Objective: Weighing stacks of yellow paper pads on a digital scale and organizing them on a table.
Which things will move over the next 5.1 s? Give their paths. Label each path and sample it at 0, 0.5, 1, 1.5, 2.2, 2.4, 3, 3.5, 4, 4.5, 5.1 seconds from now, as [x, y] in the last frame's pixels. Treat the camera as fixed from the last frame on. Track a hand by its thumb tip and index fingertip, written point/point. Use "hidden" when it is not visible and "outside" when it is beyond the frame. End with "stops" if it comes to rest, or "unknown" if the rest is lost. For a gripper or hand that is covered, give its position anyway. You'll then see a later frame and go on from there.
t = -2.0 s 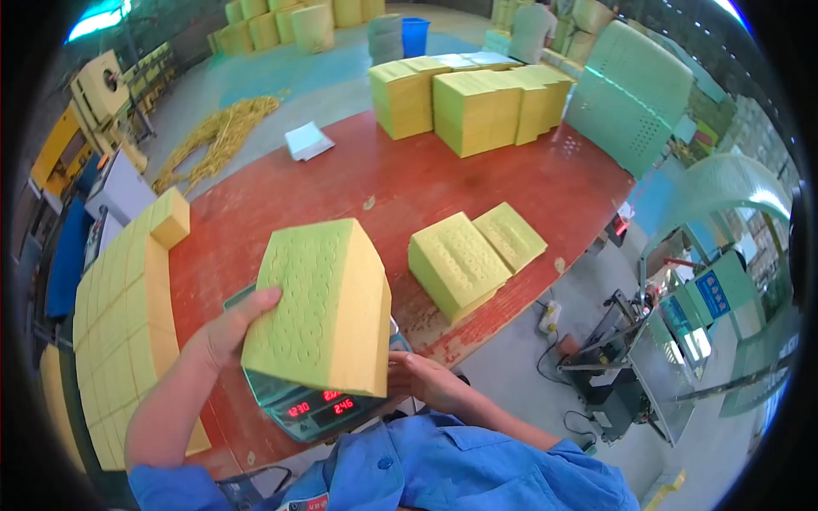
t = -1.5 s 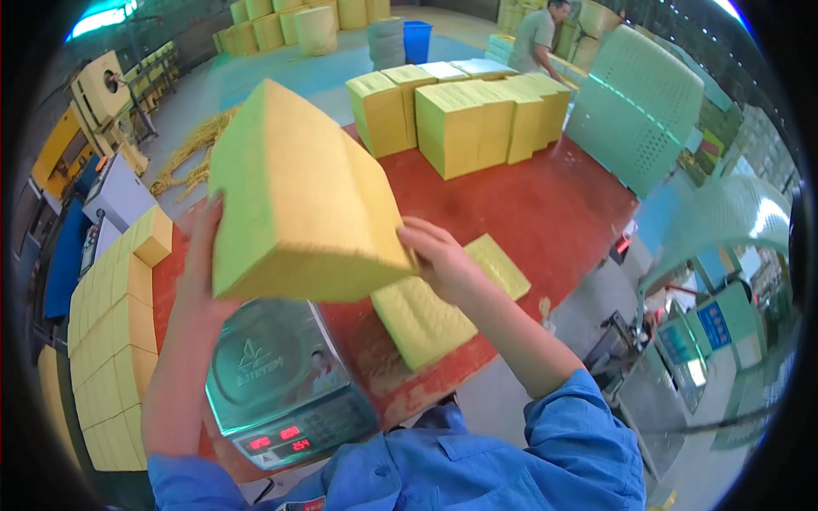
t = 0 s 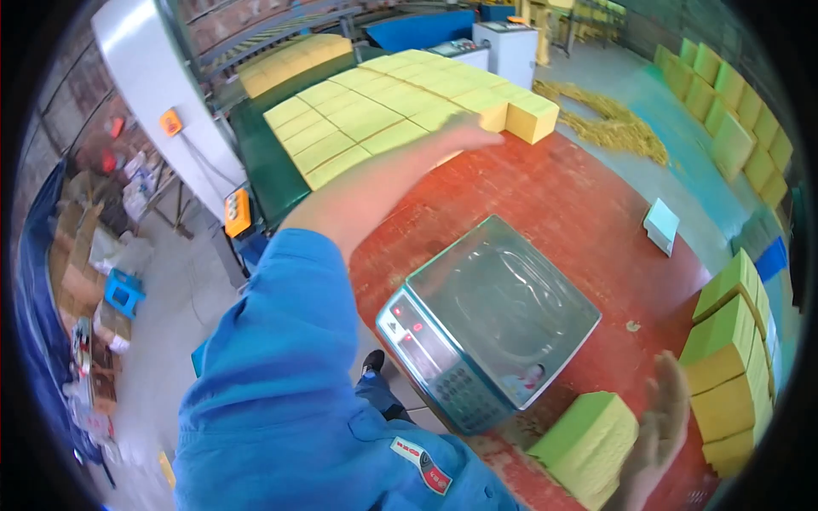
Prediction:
yellow paper block: [530, 118] [530, 118] [553, 136] [568, 176] [512, 196] [500, 187] [509, 191] [509, 191] [509, 191] [509, 191] [451, 266]
digital scale: [486, 319] [486, 319] [486, 319] [486, 319] [486, 319] [486, 319] [486, 319] [489, 329] [528, 366] [579, 405] [579, 405]
medium pile of yellow paper: [588, 447] [588, 447] [588, 447] [588, 447] [588, 447] [588, 447] [588, 447] [594, 443] [622, 453] [624, 462] [624, 462]
left hand: [501, 145]/[477, 122] [486, 121]/[487, 120] [571, 120]/[567, 107] [589, 165]/[588, 147] [533, 193]/[540, 168] [516, 154]/[509, 136] [448, 201]/[449, 188] [447, 260]/[451, 261] [503, 306]/[504, 304] [537, 216]/[527, 220] [451, 290]/[486, 247]
right hand: [648, 414]/[675, 363] [352, 284]/[369, 263] [380, 302]/[390, 292] [351, 304]/[362, 291] [344, 290]/[351, 267] [423, 297]/[432, 277] [559, 404]/[581, 389] [552, 430]/[574, 410] [587, 442]/[608, 424] [607, 471]/[623, 445] [377, 371]/[374, 359]

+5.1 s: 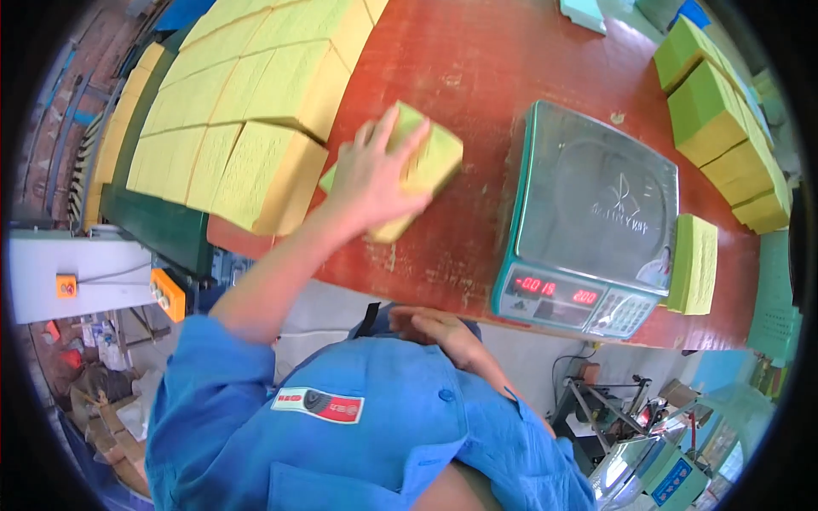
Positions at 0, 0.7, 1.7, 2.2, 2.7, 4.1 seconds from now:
yellow paper block: [399, 169] [567, 216] [602, 225] stops
yellow paper block: [271, 176] [271, 176] [295, 199] [329, 267] [329, 284] [665, 155]
left hand: [417, 193]/[423, 122] [481, 233]/[475, 186] [321, 232]/[297, 172] [295, 301]/[313, 284] [317, 312]/[323, 279] [676, 94]/[636, 110]
right hand: [410, 330]/[396, 316] [550, 323]/[624, 253] [410, 289]/[372, 213] [359, 269]/[355, 225] [359, 308]/[380, 259] [688, 184]/[655, 172]

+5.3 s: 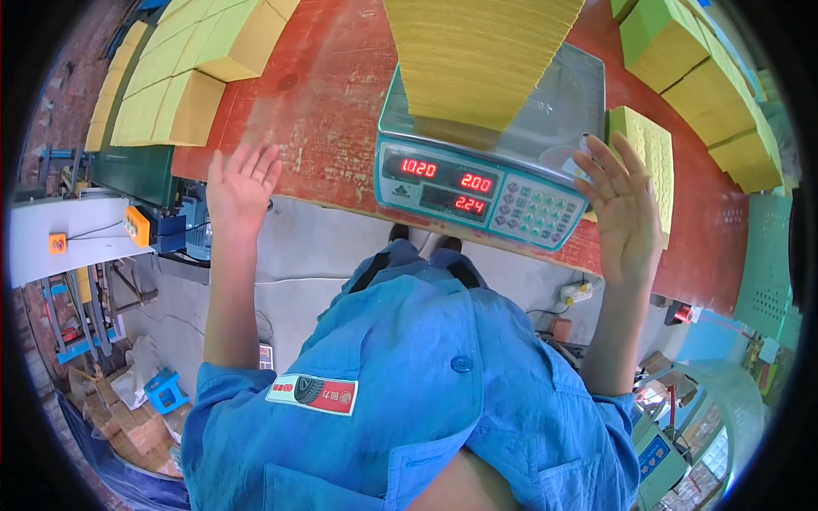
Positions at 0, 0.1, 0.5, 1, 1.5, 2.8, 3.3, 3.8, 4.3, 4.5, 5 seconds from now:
thin pile of yellow paper: hidden hidden hidden hidden [665, 210] [665, 210] [665, 210] [665, 210] [647, 210] [662, 224] [669, 239]
few yellow paper sheets: hidden hidden hidden hidden hidden [577, 196] [647, 269] [673, 247] [618, 290] [623, 295] [678, 292]
left hand: [217, 149]/[249, 142] [224, 130]/[258, 122] [245, 10]/outside outside outside [531, 199]/[540, 188] [618, 164]/[611, 130] [619, 153]/[612, 103] [638, 174]/[640, 156] [659, 192]/[667, 181] [661, 223]/[647, 182]
right hand: [653, 176]/[615, 136] [649, 169]/[610, 130] [646, 198]/[612, 159] [633, 226]/[607, 187] [601, 217]/[581, 185] [581, 243]/[591, 202] [653, 304]/[653, 286] [676, 275]/[676, 262] [625, 319]/[627, 306] [625, 323]/[628, 311] [675, 308]/[676, 295]

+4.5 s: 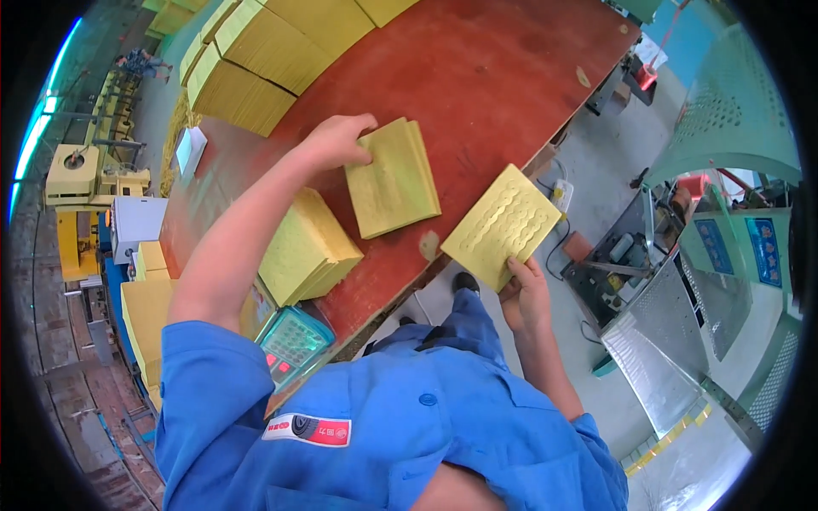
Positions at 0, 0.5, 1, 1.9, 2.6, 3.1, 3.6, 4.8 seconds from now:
thin pile of yellow paper: [392, 178] [411, 173] [401, 184] stops
few yellow paper sheets: [501, 226] [530, 148] [435, 111] [471, 238] [439, 158] [453, 147] [399, 193] hidden
left hand: [364, 161]/[370, 131] [388, 181]/[355, 171] [384, 192]/[361, 173] [395, 261]/[401, 254] [370, 320]/[379, 303] [324, 374]/[336, 365] [216, 410]/[229, 402] [154, 378]/[165, 361]
right hand: [511, 261]/[507, 242] [530, 181]/[524, 161] [446, 115]/[440, 109] [517, 247]/[506, 210] [489, 159]/[478, 157] [492, 142]/[486, 140] [397, 148]/[378, 119] [200, 273]/[200, 261]

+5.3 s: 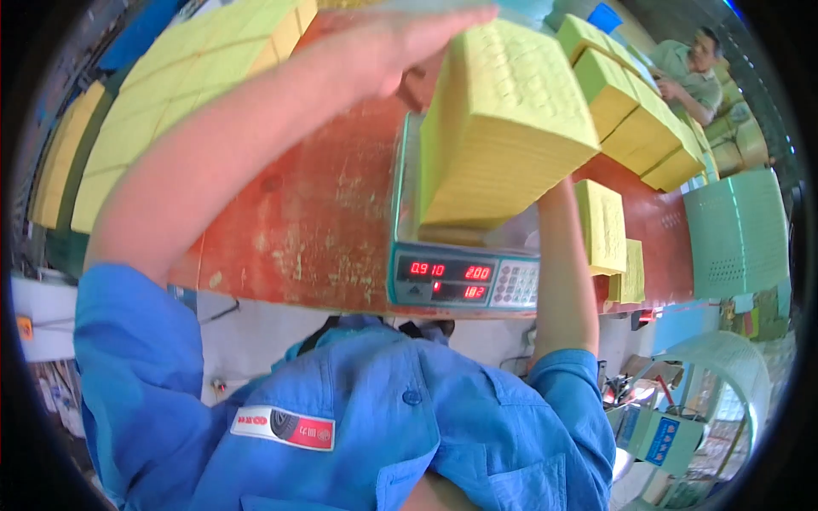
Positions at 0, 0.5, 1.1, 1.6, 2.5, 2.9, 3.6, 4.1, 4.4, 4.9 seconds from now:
yellow paper block: [470, 179] [456, 210] [598, 250] [676, 255] [687, 200] stops
yellow paper block: [514, 102] [493, 146] [644, 191] [701, 233] [708, 186] stops
yellow paper block: [210, 132] [210, 132] [210, 132] [210, 132] [210, 132] [210, 132] [275, 136] [278, 275] [302, 295] [544, 173]
left hand: [492, 19]/[474, 58] [479, 91]/[474, 132] [642, 129]/[614, 132] [695, 230]/[681, 232] [696, 236]/[677, 211] [626, 192]/[610, 189] [299, 128]/[273, 95] [302, 310]/[272, 253] [246, 323]/[267, 288] [478, 158]/[503, 151]
right hand: [536, 126]/[520, 115] [514, 251]/[505, 236] [602, 278]/[583, 259] [670, 260]/[661, 254] [669, 204]/[685, 212] [675, 206]/[672, 202] [455, 306]/[430, 300] [332, 341]/[310, 321] [349, 372]/[327, 328] [562, 213]/[578, 154]

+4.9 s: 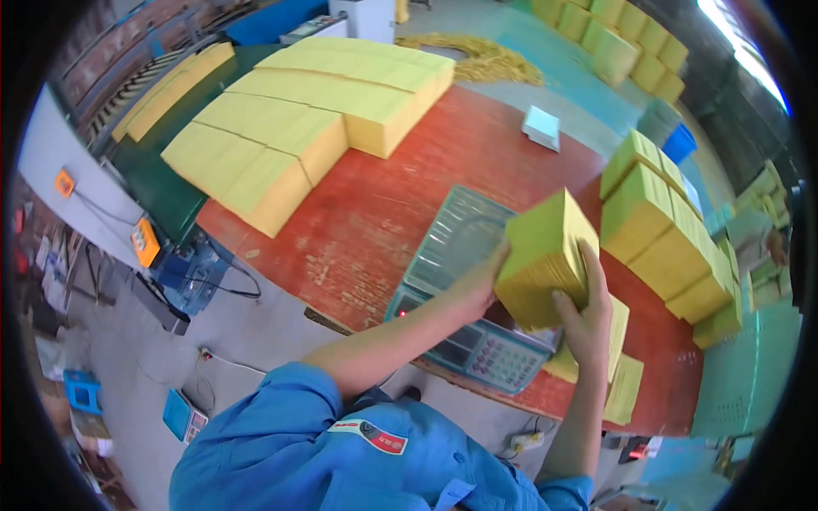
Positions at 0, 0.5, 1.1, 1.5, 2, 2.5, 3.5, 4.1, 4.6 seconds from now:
yellow paper block: [547, 259] [524, 262] [524, 262] [524, 262] [524, 262] [524, 262] [524, 262] [512, 265] [507, 262]
yellow paper block: [380, 121] [376, 124] [353, 248] [327, 298] [308, 317] [511, 185] [554, 205] [558, 193] [540, 213]
left hand: [492, 231]/[520, 234] [395, 115]/[374, 89] [335, 276]/[362, 228] [277, 312]/[296, 300] [275, 332]/[291, 317] [454, 171]/[477, 157] [554, 170]/[543, 186] [514, 174]/[527, 187] [257, 237]/[285, 245]
right hand: [553, 298]/[580, 246] [504, 319]/[533, 269] [363, 226]/[368, 189] [347, 304]/[350, 273] [360, 333]/[369, 311] [584, 238]/[565, 220] [587, 242]/[569, 235] [593, 230]/[560, 219] [578, 407]/[560, 383]

